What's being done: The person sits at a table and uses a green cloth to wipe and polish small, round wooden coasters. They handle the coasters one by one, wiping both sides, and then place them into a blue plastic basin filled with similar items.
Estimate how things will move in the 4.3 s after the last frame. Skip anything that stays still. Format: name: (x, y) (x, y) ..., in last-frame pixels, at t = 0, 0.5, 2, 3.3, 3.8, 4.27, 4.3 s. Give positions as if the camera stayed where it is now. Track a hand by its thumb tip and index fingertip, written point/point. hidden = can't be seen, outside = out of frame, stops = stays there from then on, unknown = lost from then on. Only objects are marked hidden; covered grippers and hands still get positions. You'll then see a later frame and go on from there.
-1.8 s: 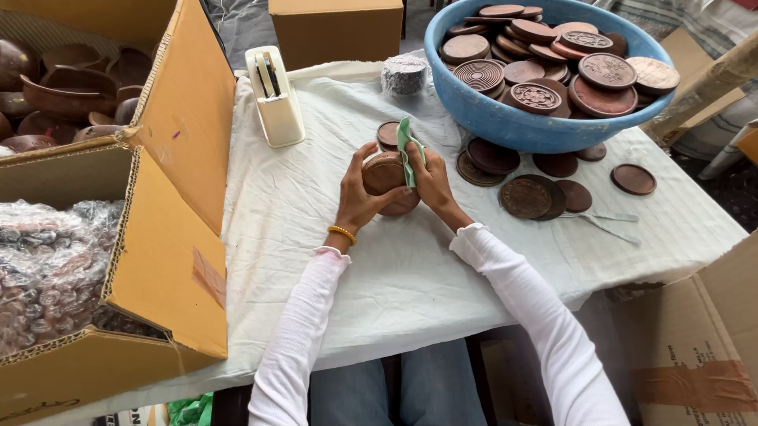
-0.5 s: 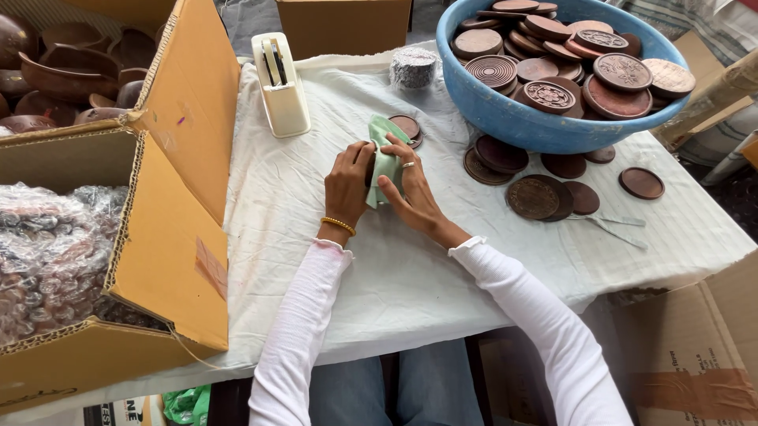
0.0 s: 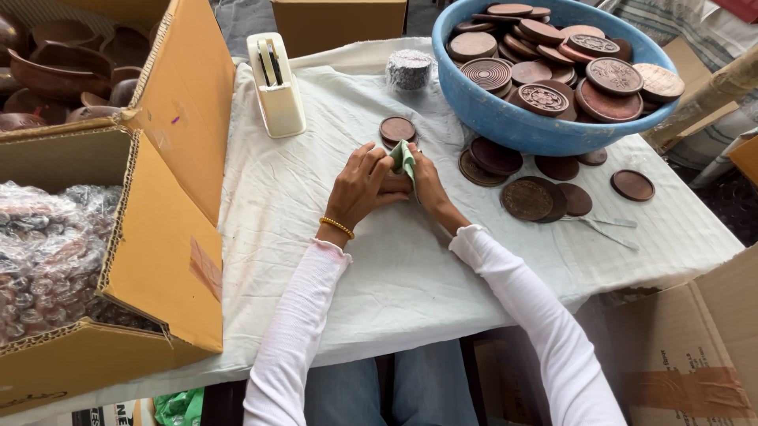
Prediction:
green cloth: (404, 159) (383, 163) (411, 159) (397, 149) (394, 143) (369, 151) (361, 138)
carved wooden coaster holder: (392, 180) (373, 170) (383, 165) (397, 171) (386, 168) (369, 172) (365, 162)
left hand: (403, 192)/(389, 159) (387, 189)/(371, 156) (398, 181)/(364, 170) (398, 189)/(388, 183) (396, 188)/(386, 184) (380, 176)/(369, 178) (376, 174)/(364, 177)
right hand: (413, 146)/(395, 161) (395, 154)/(383, 145) (417, 152)/(406, 154) (420, 142)/(408, 143) (397, 150)/(389, 134) (370, 149)/(362, 133) (365, 152)/(356, 133)

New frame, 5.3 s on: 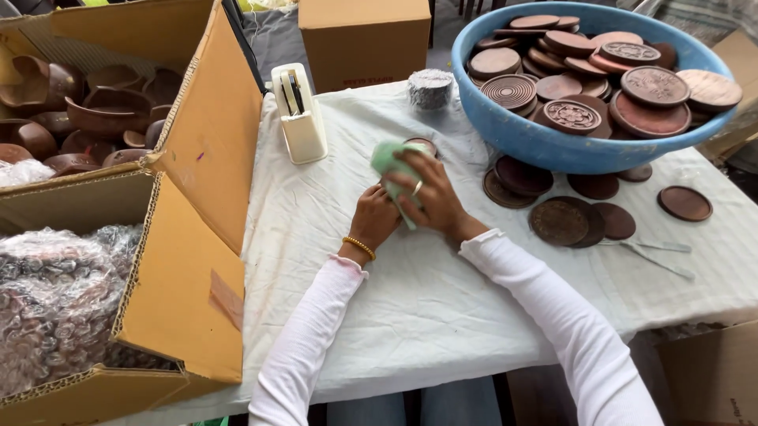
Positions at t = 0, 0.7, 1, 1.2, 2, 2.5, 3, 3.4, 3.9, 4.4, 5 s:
green cloth: (393, 166) (402, 152) (399, 152) (383, 153) (416, 149) (384, 173) (388, 181) (398, 172) (383, 187) (419, 134) (384, 169)
carved wooden coaster holder: (393, 192) (389, 184) (392, 184) (390, 187) (402, 177) (385, 196) (386, 192) (391, 189) (399, 199) (404, 193) (397, 199)
left hand: (403, 208)/(402, 202) (398, 200)/(395, 200) (403, 202)/(396, 199) (400, 204)/(396, 203) (414, 201)/(396, 201) (351, 172)/(381, 164) (354, 171)/(389, 162) (354, 175)/(389, 168) (363, 176)/(391, 167) stops
right hand: (400, 194)/(388, 173) (400, 174)/(394, 147) (401, 166)/(393, 147) (386, 185)/(379, 167) (427, 149)/(420, 146) (388, 208)/(382, 183) (395, 187)/(384, 161) (400, 175)/(396, 150) (380, 180)/(386, 165) (422, 150)/(428, 139) (389, 175)/(375, 165)

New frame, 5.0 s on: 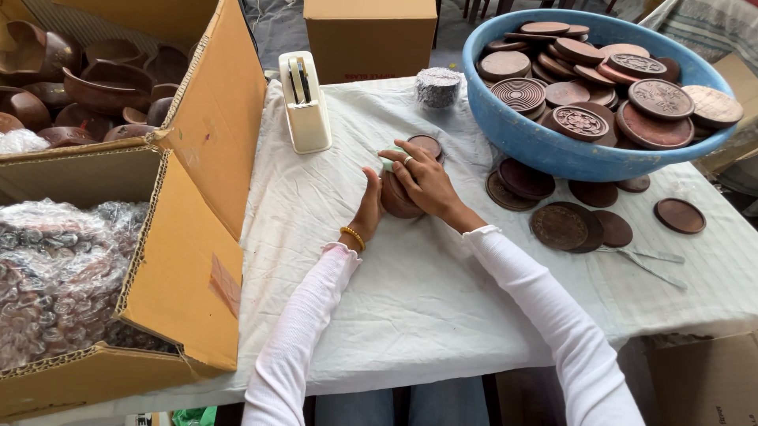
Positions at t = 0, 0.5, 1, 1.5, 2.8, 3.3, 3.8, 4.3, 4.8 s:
green cloth: (390, 162) (380, 181) (381, 185) (383, 173) (418, 156) (414, 156) (397, 171) (392, 181) (375, 184)
carved wooden coaster holder: (400, 193) (383, 169) (390, 171) (398, 190) (391, 174) (402, 190) (403, 180) (384, 174) (389, 173)
left hand: (364, 168)/(399, 164) (331, 166)/(382, 158) (344, 169)/(379, 160) (416, 203)/(409, 193) (381, 164)/(396, 169) (373, 166)/(402, 174) (339, 162)/(390, 158) (321, 165)/(380, 159) (334, 164)/(385, 168)
right hand: (394, 168)/(381, 157) (389, 199)/(366, 186) (395, 206)/(366, 198) (390, 175)/(379, 161) (418, 161)/(418, 144) (435, 148)/(410, 145) (373, 194)/(366, 174) (401, 210)/(376, 193) (381, 202)/(360, 189)

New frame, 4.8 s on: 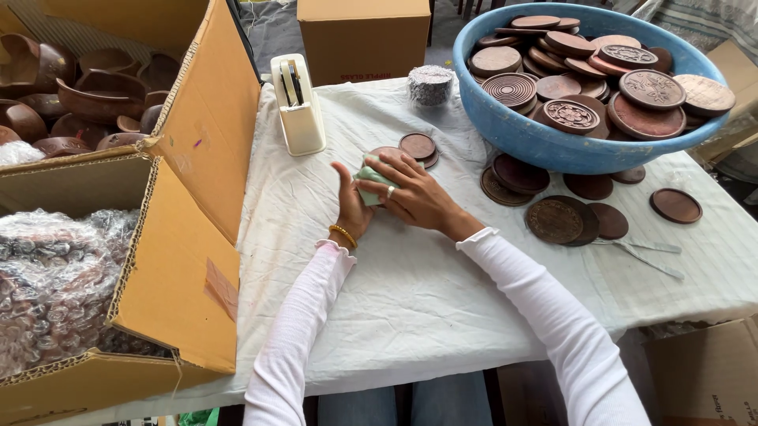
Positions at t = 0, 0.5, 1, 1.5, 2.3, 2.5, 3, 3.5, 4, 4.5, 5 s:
green cloth: (372, 185) (395, 157) (373, 170) (401, 157) (384, 163) (369, 172) (390, 162) (402, 156) (400, 152) (396, 155) (392, 162)
carved wooden coaster holder: (386, 173) (390, 185) (399, 184) (387, 175) (383, 173) (382, 186) (400, 186) (405, 182) (402, 178) (392, 179) (379, 178)
left hand: (331, 166)/(382, 168) (335, 167)/(391, 167) (343, 166)/(390, 163) (332, 165)/(388, 161) (368, 176)/(389, 162) (403, 207)/(394, 175) (419, 205)/(397, 207) (421, 205)/(404, 205) (419, 201)/(406, 193) (420, 194)/(376, 140) (398, 180)/(379, 160)
right hand: (379, 202)/(357, 190) (399, 156)/(390, 150) (364, 194)/(356, 173) (398, 165)/(397, 144) (397, 168)/(388, 145) (375, 185)/(356, 172) (404, 152)/(389, 152) (416, 146)/(403, 146) (412, 146)/(396, 147) (411, 149)/(413, 155) (397, 162)/(394, 147)

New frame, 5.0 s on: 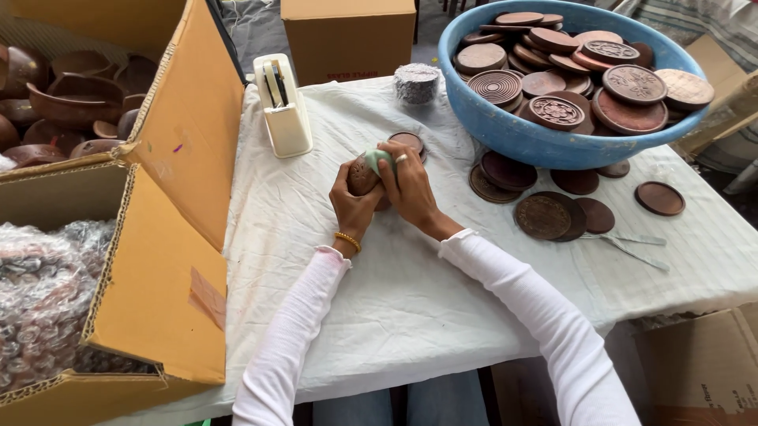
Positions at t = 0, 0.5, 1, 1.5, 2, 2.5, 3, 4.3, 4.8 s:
green cloth: (378, 161) (399, 152) (387, 153) (389, 152) (387, 152) (377, 167) (404, 144) (383, 175) (394, 196)
carved wooden coaster holder: (366, 178) (382, 179) (372, 181) (390, 184) (393, 177) (387, 188) (398, 175) (369, 179) (379, 181)
left hand: (385, 179)/(365, 160) (400, 186)/(375, 161) (392, 183)/(360, 173) (407, 192)/(386, 182) (406, 198)/(382, 193) (405, 200)/(389, 193) (407, 195)/(383, 186) (363, 164)/(375, 154) (377, 172)/(383, 160)
right hand: (383, 161)/(380, 146) (411, 150)/(398, 158) (397, 158)/(389, 148) (399, 150)/(398, 153) (397, 151)/(391, 142) (388, 166)/(383, 154) (418, 144)/(405, 147) (392, 193)/(390, 183) (400, 203)/(391, 195)

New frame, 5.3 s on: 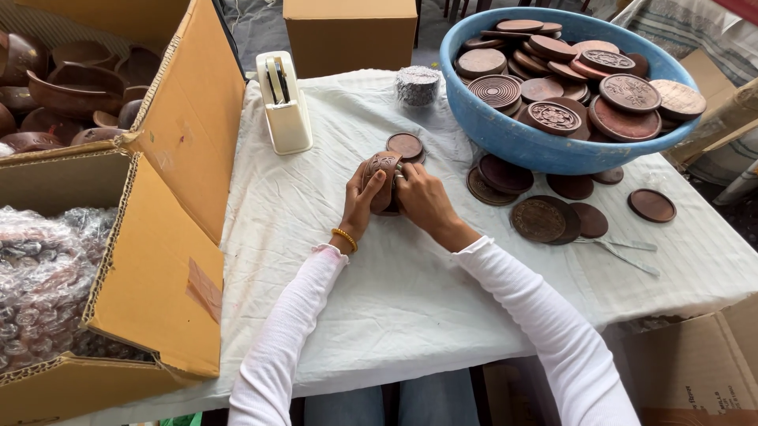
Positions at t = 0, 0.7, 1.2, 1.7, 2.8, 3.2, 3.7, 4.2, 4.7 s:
green cloth: (399, 172) (403, 173) (405, 177) (406, 182) (394, 171) (389, 184) (384, 199) (385, 207) (390, 193)
left hand: (380, 171)/(386, 160) (378, 170)/(388, 159) (392, 177)/(395, 160) (386, 172)/(393, 164) (358, 161)/(394, 153) stops
right hand: (400, 193)/(401, 182) (411, 183)/(408, 177) (396, 209)/(398, 197) (412, 189)/(414, 184) (401, 179)/(401, 168) (386, 202)/(380, 190) (390, 191)/(385, 177) (401, 207)/(391, 206) (402, 197)/(397, 192)

